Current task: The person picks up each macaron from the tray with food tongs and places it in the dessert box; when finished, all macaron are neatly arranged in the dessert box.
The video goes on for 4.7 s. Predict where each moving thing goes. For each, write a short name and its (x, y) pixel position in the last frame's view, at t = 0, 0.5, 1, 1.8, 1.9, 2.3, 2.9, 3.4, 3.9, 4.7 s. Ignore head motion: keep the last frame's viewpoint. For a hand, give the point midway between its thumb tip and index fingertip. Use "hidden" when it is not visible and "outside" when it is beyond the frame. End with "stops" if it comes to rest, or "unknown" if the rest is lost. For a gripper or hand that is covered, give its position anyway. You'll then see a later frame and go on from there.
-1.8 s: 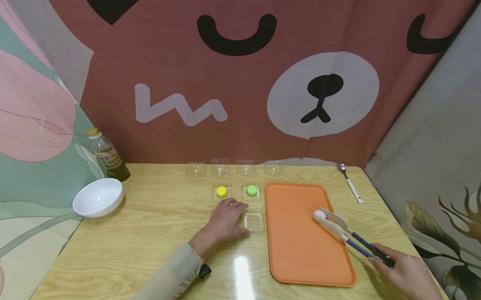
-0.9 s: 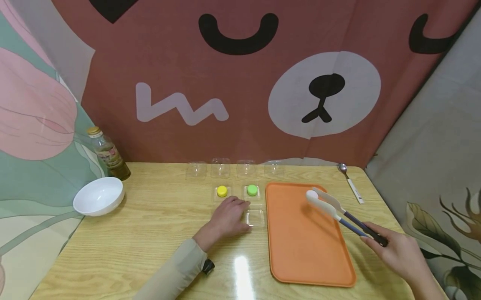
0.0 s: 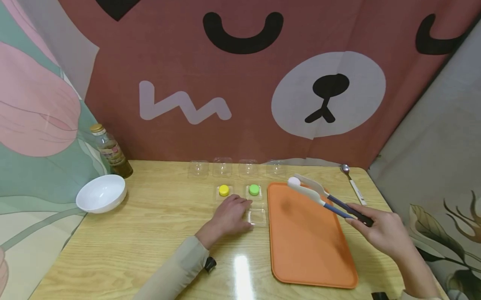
blue-handled food tongs: (342, 211) (322, 212) (309, 222) (304, 225) (304, 225) (304, 225) (319, 214) (343, 207) (360, 207) (375, 218)
pale pink macaron: (294, 182) (273, 191) (262, 205) (257, 213) stops
right hand: (349, 213) (328, 216) (315, 224) (308, 228) (309, 228) (309, 229) (324, 218) (348, 210) (365, 210) (381, 218)

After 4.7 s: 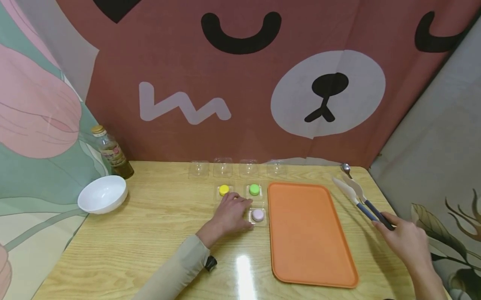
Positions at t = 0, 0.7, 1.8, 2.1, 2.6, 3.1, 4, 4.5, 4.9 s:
blue-handled food tongs: (376, 217) (374, 226) (371, 232) stops
right hand: (382, 217) (380, 227) unknown

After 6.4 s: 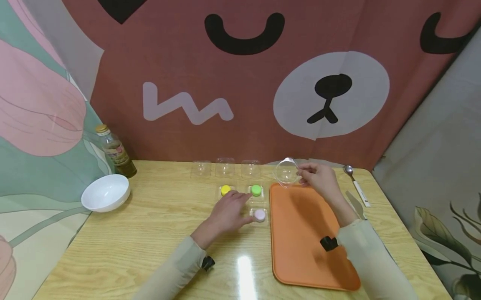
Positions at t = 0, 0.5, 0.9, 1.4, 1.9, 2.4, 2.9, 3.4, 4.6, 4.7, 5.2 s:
clear plastic dome lid: (286, 172) (273, 177) (267, 182) (263, 187) (259, 192) (259, 198) (260, 206) (259, 213) stops
left hand: (256, 206) (257, 175) (262, 176) (265, 184) (263, 189) (264, 197) (261, 205) (257, 212) stops
right hand: (300, 170) (287, 175) (280, 182) (276, 187) (272, 195) (271, 201) (269, 207) (266, 210) stops

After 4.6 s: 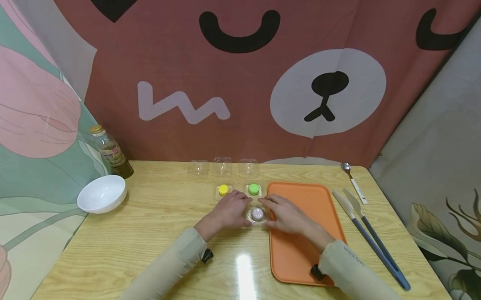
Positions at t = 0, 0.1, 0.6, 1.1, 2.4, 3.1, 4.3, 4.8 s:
left hand: (254, 213) (254, 213) (254, 212) (254, 213) (220, 211) (220, 213) stops
right hand: (262, 212) (262, 212) (262, 213) (261, 214) (261, 211) (265, 166) (263, 168) (264, 161)

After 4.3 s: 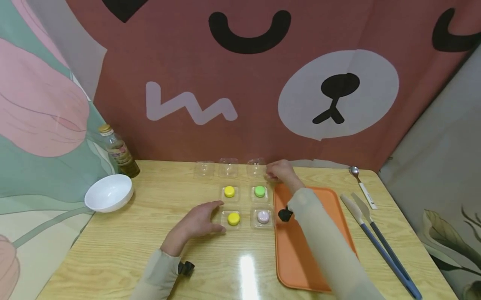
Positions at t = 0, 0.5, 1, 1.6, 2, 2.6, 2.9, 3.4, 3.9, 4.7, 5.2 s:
clear plastic dome lid: (256, 167) (258, 161) (251, 165) (240, 175) (232, 182) (231, 192) (231, 198) (231, 204) (231, 210) (232, 218) (231, 218)
right hand: (269, 169) (270, 163) (263, 168) (252, 177) (246, 181) (244, 188) (241, 196) (238, 202) (238, 209) (237, 214) (238, 216)

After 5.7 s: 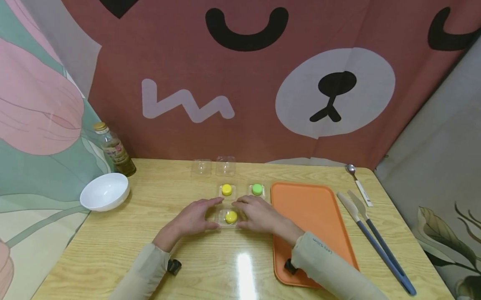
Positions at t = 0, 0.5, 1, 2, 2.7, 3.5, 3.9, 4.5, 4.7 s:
clear plastic dome lid: (201, 167) (201, 167) (201, 167) (201, 167) (203, 168) (224, 162) (244, 162) (257, 161) (260, 161)
left hand: (224, 213) (224, 214) (224, 211) (194, 172) (196, 173) (217, 166) (236, 168) (248, 167) (251, 167)
right hand: (235, 215) (247, 194) (261, 188) (262, 189) (262, 189) (262, 189) (262, 189) (268, 168) (271, 164)

